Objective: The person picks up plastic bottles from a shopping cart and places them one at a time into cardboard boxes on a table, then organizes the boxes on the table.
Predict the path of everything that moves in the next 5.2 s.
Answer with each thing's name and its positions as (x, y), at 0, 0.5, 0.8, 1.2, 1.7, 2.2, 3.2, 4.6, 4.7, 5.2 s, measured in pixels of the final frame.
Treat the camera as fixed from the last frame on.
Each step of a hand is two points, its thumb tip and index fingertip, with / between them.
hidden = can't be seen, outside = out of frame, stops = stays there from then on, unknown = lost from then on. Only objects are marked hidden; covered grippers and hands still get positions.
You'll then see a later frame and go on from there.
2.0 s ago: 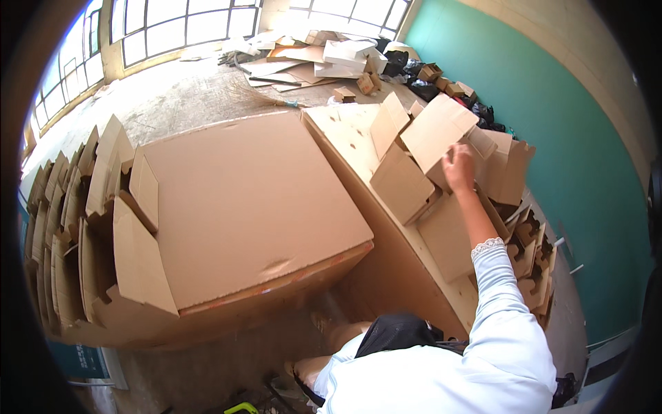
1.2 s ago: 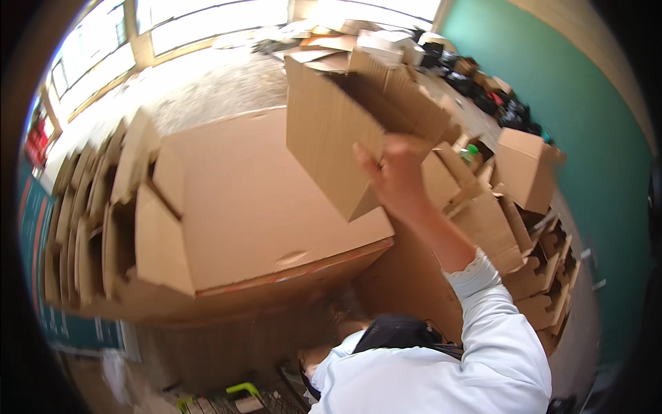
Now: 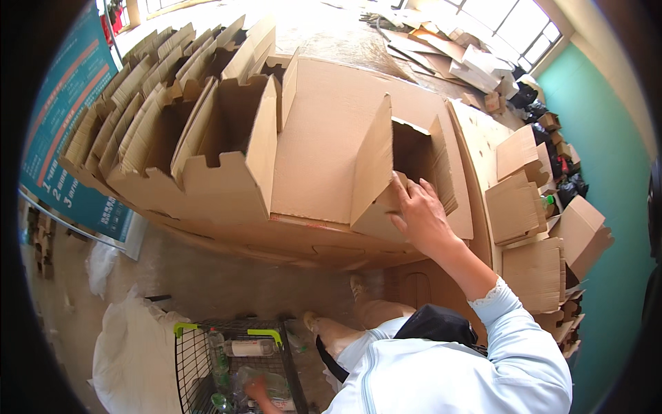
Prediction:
open cardboard box: (403, 176) (471, 159) (484, 153) (467, 157) (449, 163) (417, 164) (303, 45) (297, 41) stops
clear plastic bottle with green cap: hidden (202, 413) (447, 82) (392, 174) (394, 189) (379, 192) hidden hidden hidden hidden
left hand: (262, 374)/(250, 375) outside/(138, 378) (474, 70)/(410, 36) (403, 167)/(371, 144) (398, 160)/(380, 159) (403, 253)/(367, 216) (341, 198)/(322, 172) (482, 236)/(477, 207) (483, 240)/(481, 213) (480, 320)/(484, 302)
right hand: (391, 215)/(394, 175) (428, 215)/(414, 184) (435, 211)/(425, 181) (429, 218)/(417, 191) (428, 221)/(418, 200) (429, 238)/(413, 196) (315, 84)/(324, 64) (363, 137)/(361, 130) (368, 141)/(366, 134) (377, 150)/(383, 146)

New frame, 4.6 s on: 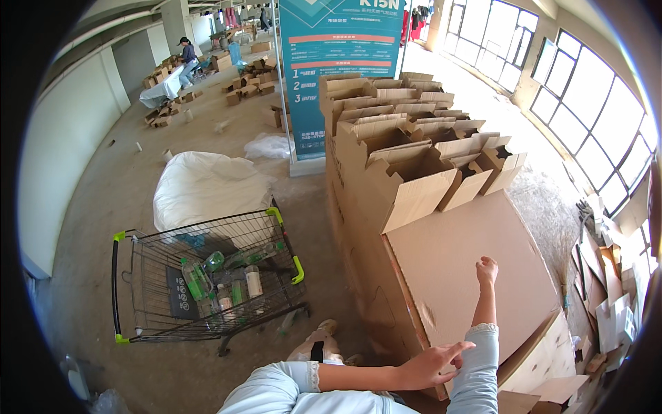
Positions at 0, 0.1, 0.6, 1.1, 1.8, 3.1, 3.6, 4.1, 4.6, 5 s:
small cardboard box with a bottle inside: outside outside outside outside outside outside outside (527, 375) (490, 243) (512, 211)
left hand: (456, 369)/(474, 341) (454, 373)/(472, 348) (380, 391)/(399, 378) outside outside (475, 397)/(472, 396) (503, 410)/(496, 408) (521, 358)/(513, 355) (473, 229)/(469, 228) (402, 277)/(403, 281)
right hand: (476, 263)/(481, 259) (476, 268)/(480, 264) (475, 279)/(482, 283) (481, 317)/(498, 309) (427, 321)/(436, 314) outside outside (492, 380)/(494, 381) (468, 258)/(466, 259) (488, 208)/(489, 212)

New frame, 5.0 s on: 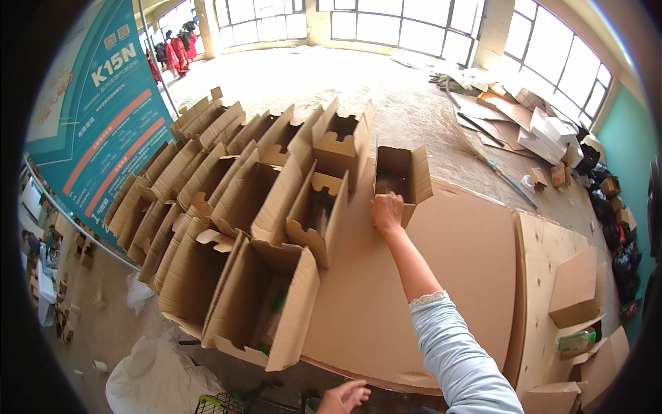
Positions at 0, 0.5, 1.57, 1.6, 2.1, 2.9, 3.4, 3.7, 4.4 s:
small cardboard box with a bottle inside: (399, 181) (387, 167) (381, 171) stops
cardboard box with tabbed flaps: (263, 302) (263, 302) (262, 305) (262, 302) (270, 308) (264, 315) (257, 318) stops
cardboard box with tabbed flaps: (197, 277) (197, 277) (197, 277) (197, 277) (197, 277) (197, 277) (196, 288) (198, 292) (202, 292)
left hand: (360, 390)/(363, 383) (332, 393)/(332, 385) (274, 370)/(253, 348) (276, 369)/(254, 347) (279, 370)/(254, 346) (275, 365)/(259, 346) (223, 327)/(209, 316) (219, 329)/(204, 315) (184, 314)/(180, 304)
right hand: (371, 203)/(375, 205) (360, 189)/(367, 185) (300, 286)/(303, 252) (293, 276)/(296, 241) (262, 279)/(284, 278) (264, 300)/(250, 276) (251, 285)/(237, 242) (245, 271)/(222, 251) (217, 279)/(201, 261)

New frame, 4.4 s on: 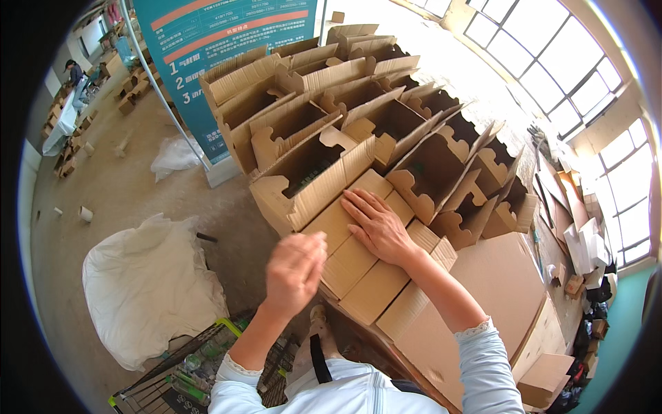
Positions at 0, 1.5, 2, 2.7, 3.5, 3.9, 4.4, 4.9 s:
cardboard box with tabbed flaps: (305, 174) (309, 182) (308, 189) (311, 175) stops
left hand: (315, 252)/(317, 240) (268, 156)/(263, 143) (280, 149)/(280, 149) (244, 122)/(209, 110) (246, 128)/(239, 120) (247, 135)/(244, 123) (276, 116)/(270, 96) (455, 201)/(452, 191)
right hand: (358, 225)/(352, 198) (308, 160)/(305, 130) (296, 153)/(299, 144) (297, 151)/(296, 136) (288, 117)/(280, 100) (288, 127)/(277, 116) (297, 124)/(301, 104) (487, 236)/(497, 224)

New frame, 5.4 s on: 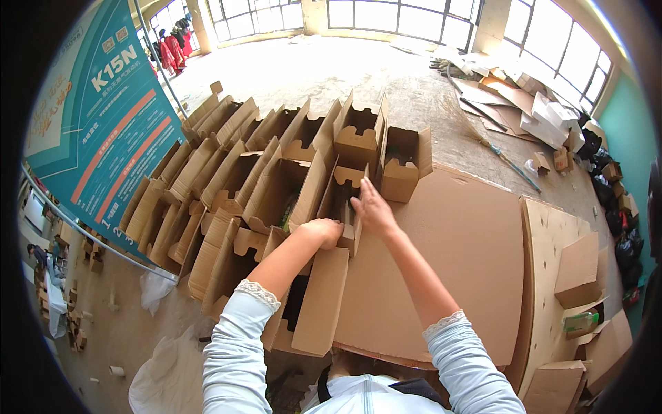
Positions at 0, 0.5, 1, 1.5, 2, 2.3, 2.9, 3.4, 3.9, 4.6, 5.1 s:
cardboard box with tabbed flaps: (284, 191) (284, 191) (284, 191) (295, 195) stops
cardboard box with tabbed flaps: (238, 176) (238, 176) (238, 176) (238, 176) (238, 176) (238, 176) (252, 179) stops
cardboard box with tabbed flaps: (215, 174) (215, 174) (215, 174) (215, 174) (215, 174) (215, 174) (215, 174) (215, 174) (224, 176) stops
left hand: (328, 239)/(335, 233) (334, 233)/(333, 233) (261, 217)/(264, 184) (274, 211)/(274, 180) (286, 221)/(285, 205) (264, 208)/(270, 199) (242, 206)/(242, 191) (199, 178)/(201, 173) (209, 188)/(211, 175) (215, 192)/(217, 183) (212, 188)/(212, 164)
right hand: (352, 200)/(363, 181) (350, 210)/(348, 187) (334, 195)/(335, 176) (306, 180)/(307, 179) (303, 182)/(309, 163) (288, 202)/(283, 183) (278, 182)/(263, 163) (266, 189)/(254, 180) (249, 174)/(238, 160) (253, 169)/(247, 165) (246, 168)/(233, 161)

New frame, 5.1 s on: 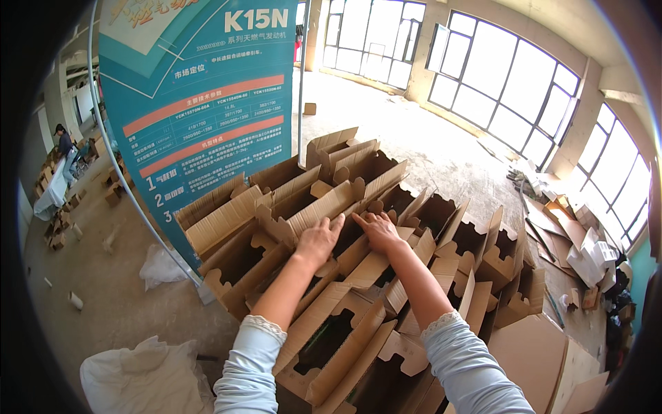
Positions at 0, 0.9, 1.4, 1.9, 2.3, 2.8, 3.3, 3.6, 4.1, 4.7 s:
open cardboard box: (501, 255) (501, 255) (501, 255) (501, 255) (501, 255) (501, 255) (501, 255) (501, 255) (505, 249) (487, 246)
cardboard box with tabbed flaps: (308, 205) (307, 208) (310, 208) (312, 206) (340, 212) hidden hidden hidden hidden hidden
left hand: (326, 240)/(341, 214) (304, 227)/(303, 227) (316, 229)/(317, 221) (307, 229)/(306, 220) (312, 243)/(315, 218) (518, 293)/(515, 274) (501, 296)/(500, 288) (505, 298)/(515, 283) (518, 269)/(518, 263) (480, 266)/(479, 262)
right hand: (371, 235)/(358, 219) (352, 242)/(353, 222) (351, 243)/(352, 224) (347, 243)/(348, 225) (343, 251)/(342, 228) (549, 275)/(559, 261) (518, 295)/(522, 287) (519, 295)/(526, 282) (507, 304)/(508, 286) (502, 271)/(502, 251)

